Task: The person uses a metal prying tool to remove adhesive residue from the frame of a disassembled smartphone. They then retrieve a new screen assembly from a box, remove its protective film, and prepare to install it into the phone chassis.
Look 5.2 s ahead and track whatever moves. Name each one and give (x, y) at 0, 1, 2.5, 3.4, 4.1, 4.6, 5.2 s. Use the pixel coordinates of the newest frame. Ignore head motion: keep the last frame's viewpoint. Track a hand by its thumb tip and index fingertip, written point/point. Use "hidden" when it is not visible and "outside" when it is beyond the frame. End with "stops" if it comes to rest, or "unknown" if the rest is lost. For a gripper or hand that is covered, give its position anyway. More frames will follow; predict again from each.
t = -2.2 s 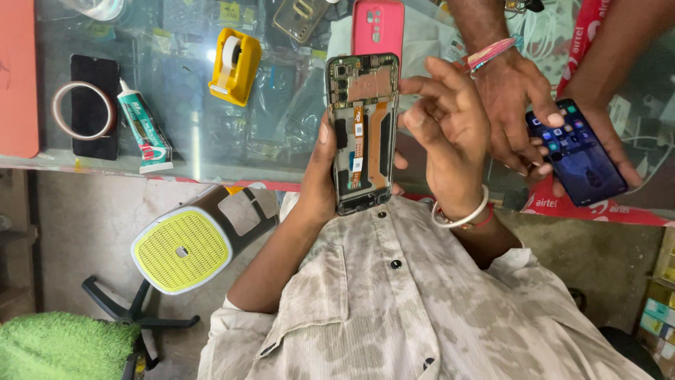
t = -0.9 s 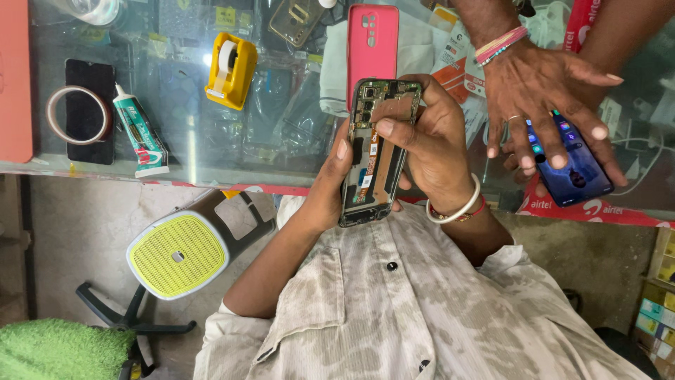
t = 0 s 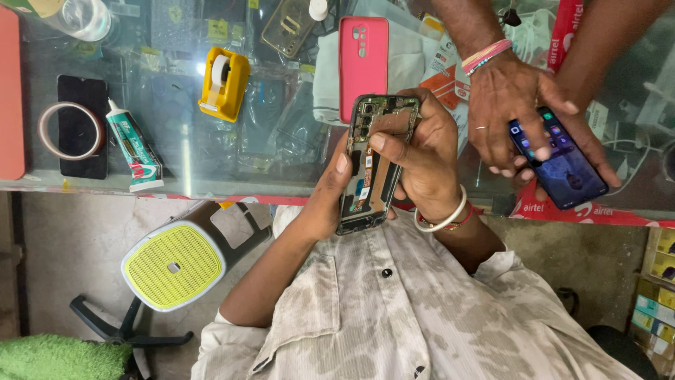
disassembled smartphone with exposed circuit board: (376, 164) (379, 161) (389, 155) (378, 168) (378, 173) stops
left hand: (340, 159)/(371, 124) (353, 164)/(371, 121) (374, 158)/(353, 146) (364, 158)/(355, 151) (367, 172)/(354, 157) (364, 175)/(353, 160) (369, 179)/(354, 164)
right hand: (379, 137)/(391, 102) (393, 131)/(394, 118) (403, 135)/(409, 116) (388, 148)/(394, 126) (384, 156)/(391, 115) (383, 165)/(390, 121) (383, 163)/(390, 126)

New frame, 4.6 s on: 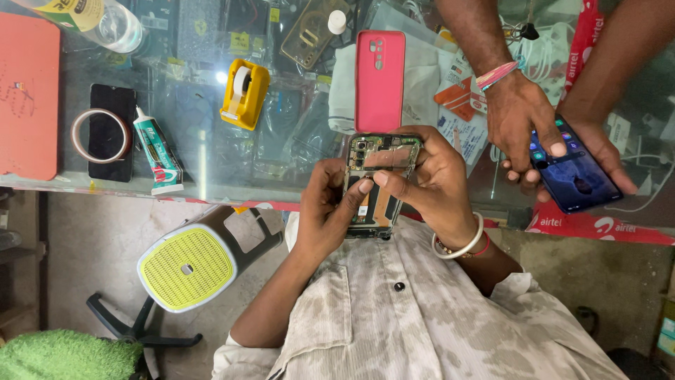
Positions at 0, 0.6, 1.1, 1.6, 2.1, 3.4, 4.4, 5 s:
disassembled smartphone with exposed circuit board: (379, 186) (381, 187) (381, 189) (381, 188) (381, 190) (382, 192) (396, 177) (388, 184)
left hand: (365, 185)/(355, 170) (370, 189)/(356, 174) (373, 192)/(355, 176) (370, 190)/(354, 174) (371, 196)/(354, 178) (374, 201)/(355, 178) (369, 194)/(354, 183) (377, 185)/(355, 183)
right hand: (383, 176)/(391, 134) (383, 175)/(392, 138) (381, 175)/(390, 148) (381, 179)/(389, 150) (379, 179)/(388, 155) (379, 180)/(389, 156) (404, 166)/(417, 131) (392, 179)/(403, 150)

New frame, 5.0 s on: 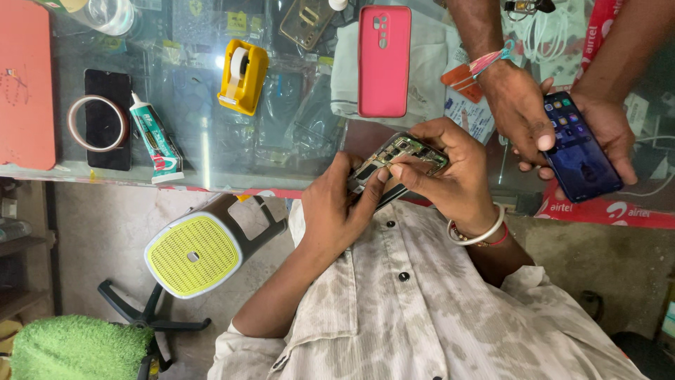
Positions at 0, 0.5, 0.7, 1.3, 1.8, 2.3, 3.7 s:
disassembled smartphone with exposed circuit board: (394, 172) (392, 174) (389, 175) (383, 169) (387, 170) (343, 164) (452, 176)
left hand: (383, 174)/(360, 172) (383, 177)/(363, 160) (380, 179)/(362, 163) (373, 159)/(360, 154) (375, 172)/(365, 148) (330, 154)/(321, 143) (451, 154)/(450, 144)
right hand: (399, 167)/(410, 136) (395, 170)/(406, 141) (392, 172)/(403, 143) (381, 169)/(408, 97) (384, 161)/(409, 106) (414, 138)/(501, 81) (494, 222)/(510, 218)

